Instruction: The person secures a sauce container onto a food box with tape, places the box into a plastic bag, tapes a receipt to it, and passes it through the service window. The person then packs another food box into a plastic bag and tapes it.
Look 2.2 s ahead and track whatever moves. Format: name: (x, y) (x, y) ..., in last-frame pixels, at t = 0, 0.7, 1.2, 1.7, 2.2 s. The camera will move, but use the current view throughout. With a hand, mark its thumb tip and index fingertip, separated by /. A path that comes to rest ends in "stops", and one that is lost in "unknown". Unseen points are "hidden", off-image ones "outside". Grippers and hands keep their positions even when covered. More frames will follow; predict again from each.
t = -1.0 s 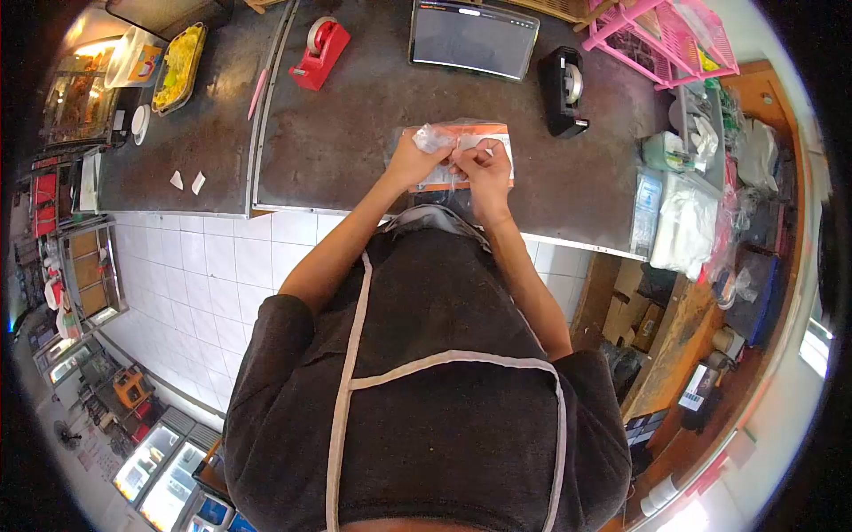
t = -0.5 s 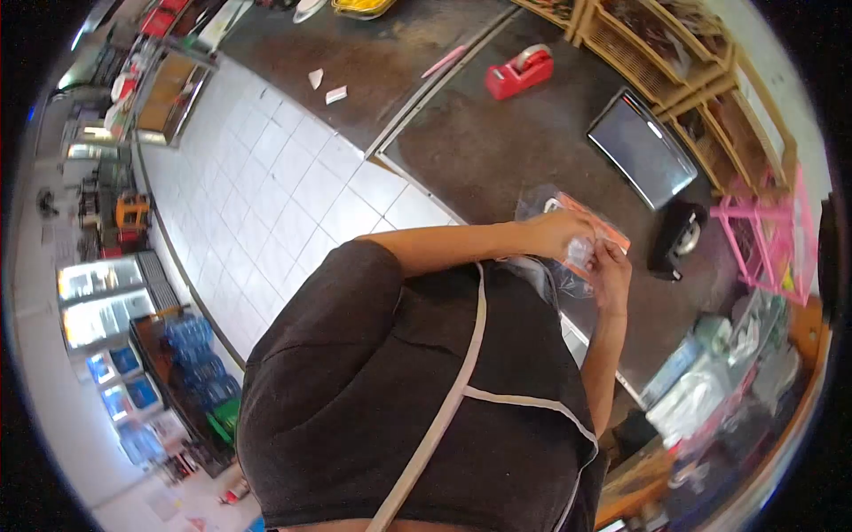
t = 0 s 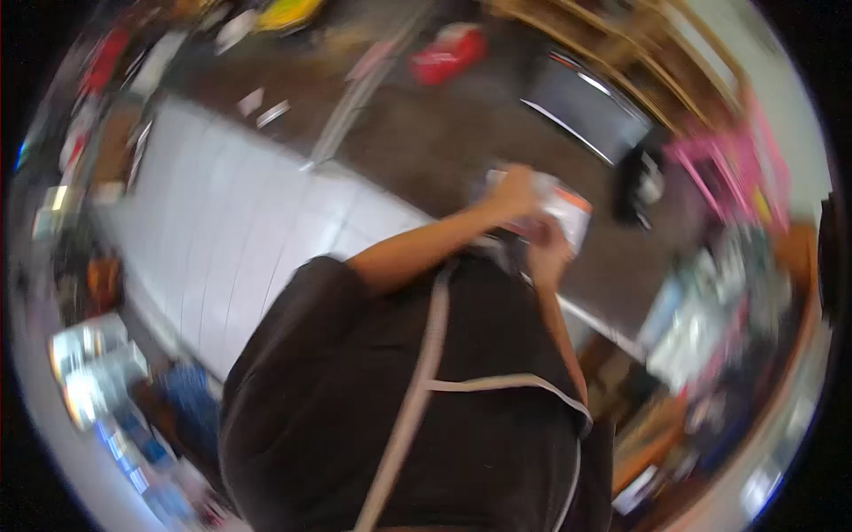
white and orange food box in clear plastic bag: (539, 210) (561, 239) (679, 437) (684, 431) hidden
left hand: (537, 197)/(526, 184) (633, 226)/(633, 208) (738, 385)/(740, 376) (702, 414)/(703, 410) (539, 410)/(542, 401)
right hand: (538, 221)/(537, 218) (559, 231)/(560, 230) (678, 438)/(681, 436) (690, 444)/(691, 445) (581, 361)/(581, 355)

